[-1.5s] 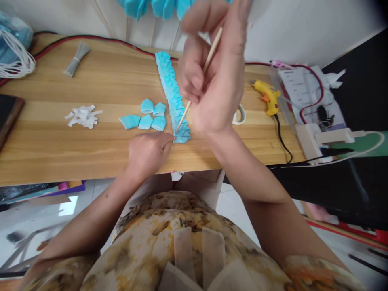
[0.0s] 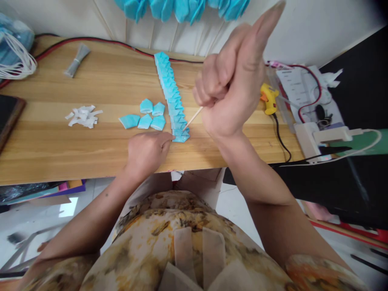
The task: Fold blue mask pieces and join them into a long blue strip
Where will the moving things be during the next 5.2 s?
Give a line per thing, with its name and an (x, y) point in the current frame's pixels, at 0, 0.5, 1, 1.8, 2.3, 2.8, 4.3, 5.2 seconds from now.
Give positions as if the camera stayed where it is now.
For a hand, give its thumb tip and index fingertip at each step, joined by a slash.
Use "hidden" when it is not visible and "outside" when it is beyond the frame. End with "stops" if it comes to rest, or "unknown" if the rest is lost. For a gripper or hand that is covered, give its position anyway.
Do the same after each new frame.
wooden stick: (195, 116) (196, 119) (199, 121) (188, 123) (195, 117) hidden (245, 114) (245, 114)
long blue strip of petals: (171, 96) (171, 96) (171, 96) (171, 96) (171, 96) (171, 96) (173, 104) (169, 81)
right hand: (239, 20)/(229, 79) (235, 38)/(232, 89) outside/(246, 94) (218, 44)/(213, 99) (290, 1)/(244, 77) unknown

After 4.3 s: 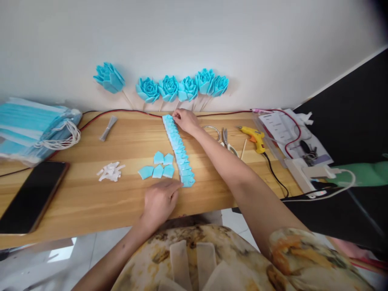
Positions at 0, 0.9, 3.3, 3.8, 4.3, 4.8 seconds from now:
long blue strip of petals: (179, 150) (175, 132) (177, 136) stops
folded blue mask piece: (169, 159) (169, 159) (187, 149) (183, 151) (178, 158) (176, 151)
right hand: (174, 118)/(172, 118) (177, 101)/(177, 106) (189, 151)/(188, 148) (185, 154)/(184, 152) (183, 161)/(180, 158) (182, 153)/(178, 148)

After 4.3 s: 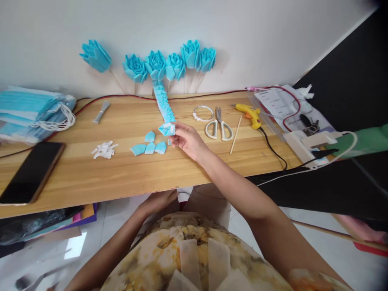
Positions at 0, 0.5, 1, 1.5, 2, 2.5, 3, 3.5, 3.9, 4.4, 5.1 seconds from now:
folded blue mask piece: (167, 129) (164, 122) (169, 118) (170, 123) stops
left hand: (182, 197)/(184, 193) (153, 129)/(154, 129) (173, 119)/(165, 123) (174, 125)/(169, 128) (169, 120)/(166, 124) (169, 125)/(170, 126) (169, 128)/(171, 128) (169, 127)/(172, 130) (167, 126)/(170, 130) (107, 129)/(108, 132) (102, 140)/(101, 136)
right hand: (171, 131)/(169, 129) (169, 121)/(165, 118) (175, 112)/(172, 119) (174, 123)/(176, 127) (174, 124)/(177, 128) (174, 126)/(177, 129) (176, 128)/(177, 131) (176, 129)/(177, 132) (176, 127)/(178, 130) (176, 124)/(179, 127) (174, 126)/(177, 128)

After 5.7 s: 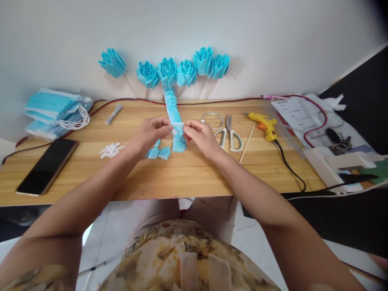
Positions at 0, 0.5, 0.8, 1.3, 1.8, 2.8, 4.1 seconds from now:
left hand: (173, 128)/(169, 131) (175, 127)/(171, 131) (170, 125)/(169, 130) (174, 130)/(177, 132) (173, 134)/(175, 137) (173, 132)/(175, 135) (174, 128)/(168, 134)
right hand: (181, 128)/(182, 132) (177, 131)/(183, 135) (178, 130)/(185, 136) stops

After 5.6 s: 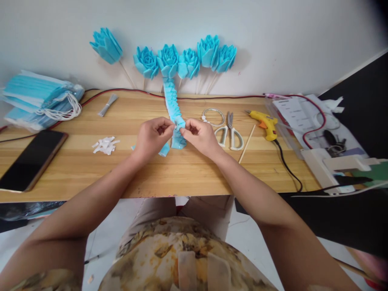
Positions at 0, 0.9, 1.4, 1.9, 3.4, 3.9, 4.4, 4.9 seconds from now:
folded blue mask piece: (179, 124) (181, 115) (191, 139) (190, 157) (181, 152) stops
left hand: (173, 127)/(174, 130) (100, 142)/(99, 145) (146, 139)/(150, 142) (173, 143)/(173, 148) (176, 146)/(173, 150) (174, 142)/(171, 147) stops
right hand: (180, 131)/(190, 135) (184, 121)/(183, 122) (196, 140)/(197, 135) (195, 155)/(197, 154) (187, 151)/(188, 151) (187, 149)/(187, 150) (187, 148)/(185, 150) (192, 147)/(180, 147)

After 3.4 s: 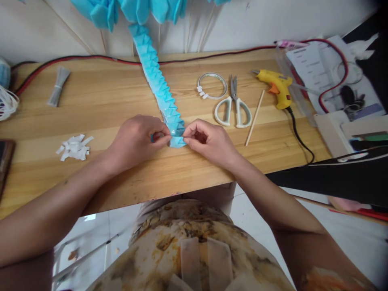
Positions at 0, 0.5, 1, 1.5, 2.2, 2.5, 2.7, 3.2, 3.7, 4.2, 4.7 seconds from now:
left hand: (168, 136)/(166, 141) (165, 131)/(162, 137) (164, 131)/(161, 137) (166, 132)/(161, 138) (155, 131)/(168, 137) (155, 132)/(168, 138) (156, 132)/(167, 138) (156, 133)/(167, 138) (156, 131)/(166, 139) (161, 135)/(163, 144) (158, 137)/(162, 145)
right hand: (185, 140)/(186, 139) (184, 136)/(184, 139) (184, 135)/(181, 138) (189, 133)/(174, 135) (191, 132)/(175, 136) (194, 131)/(179, 137) (191, 135)/(178, 142) (187, 133)/(175, 137) (186, 134)/(175, 138) (186, 134)/(174, 138) (198, 128)/(183, 130)

